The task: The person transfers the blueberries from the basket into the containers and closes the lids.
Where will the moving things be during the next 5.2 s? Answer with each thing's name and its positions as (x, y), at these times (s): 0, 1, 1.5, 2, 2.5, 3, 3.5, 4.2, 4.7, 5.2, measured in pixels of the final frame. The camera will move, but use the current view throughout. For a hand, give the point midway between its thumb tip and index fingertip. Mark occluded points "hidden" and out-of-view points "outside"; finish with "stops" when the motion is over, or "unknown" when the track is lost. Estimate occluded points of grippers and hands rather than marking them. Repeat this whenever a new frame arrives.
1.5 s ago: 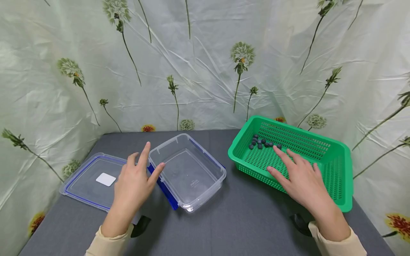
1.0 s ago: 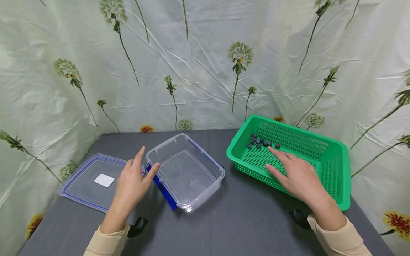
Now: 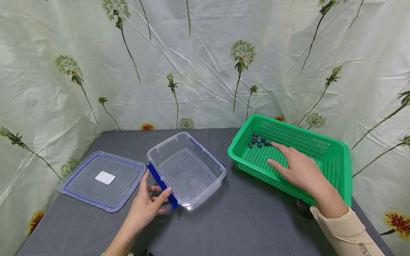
right hand: (268, 152) (269, 151) (269, 151) (263, 142) (262, 133) (256, 137) (252, 141) (251, 144) (249, 147) (249, 149)

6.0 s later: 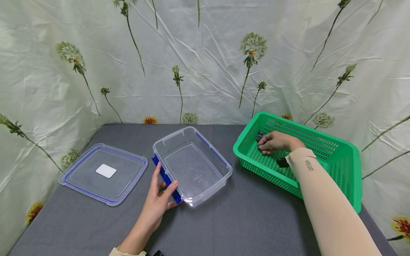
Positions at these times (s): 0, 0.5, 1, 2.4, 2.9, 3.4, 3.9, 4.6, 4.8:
blueberry: (259, 146) (258, 141) (254, 134) (216, 133) (210, 136) (199, 140) (189, 141) stops
right hand: (258, 147) (259, 142) (254, 134) (214, 134) (208, 136) (197, 140) (186, 141) (187, 136) (190, 134)

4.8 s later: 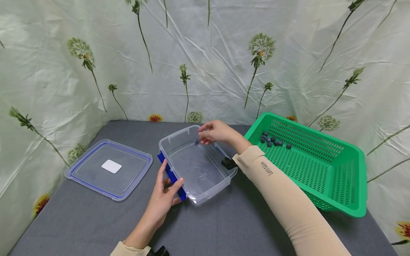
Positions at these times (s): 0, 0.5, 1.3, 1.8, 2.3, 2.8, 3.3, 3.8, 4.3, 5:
right hand: (196, 133) (202, 129) (216, 124) (228, 123) (238, 123) (248, 124) (261, 126) (278, 132) (291, 140) (290, 145)

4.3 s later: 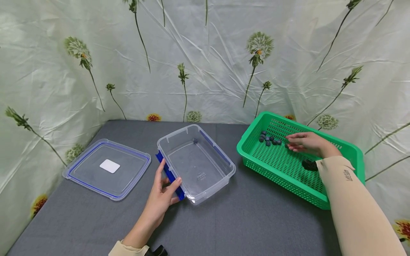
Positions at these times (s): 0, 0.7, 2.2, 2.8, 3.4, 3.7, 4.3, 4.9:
blueberry: (287, 145) (287, 145) (287, 148) (285, 141) (282, 133) (279, 131) (263, 124) (244, 120)
right hand: (289, 139) (288, 144) (287, 149) (285, 142) (281, 133) (277, 131) (263, 124) (243, 121)

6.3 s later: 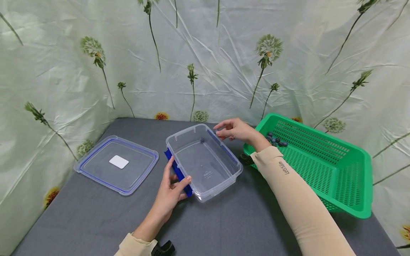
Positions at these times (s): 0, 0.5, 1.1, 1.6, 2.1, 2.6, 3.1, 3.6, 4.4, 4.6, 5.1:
blueberry: (215, 131) (210, 132) (207, 132) (208, 146) stops
right hand: (214, 131) (209, 132) (205, 132) (206, 132) (207, 130) (212, 130) (219, 127) (230, 123) (260, 119) (265, 120) (275, 127)

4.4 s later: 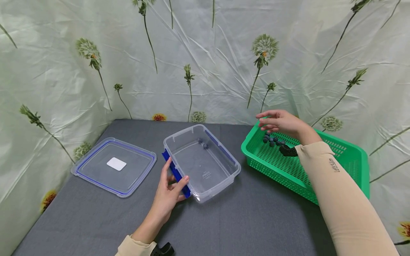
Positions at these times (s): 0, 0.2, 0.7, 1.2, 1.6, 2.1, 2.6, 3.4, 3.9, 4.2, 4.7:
blueberry: (283, 144) (283, 144) (283, 144) (283, 144) (283, 144) (284, 147) (285, 148) (280, 140) (275, 136) (271, 131) (264, 124)
right hand: (257, 119) (262, 120) (273, 127) (282, 137) (286, 143) (285, 147) (286, 149) (280, 141) (275, 136) (270, 131) (263, 124)

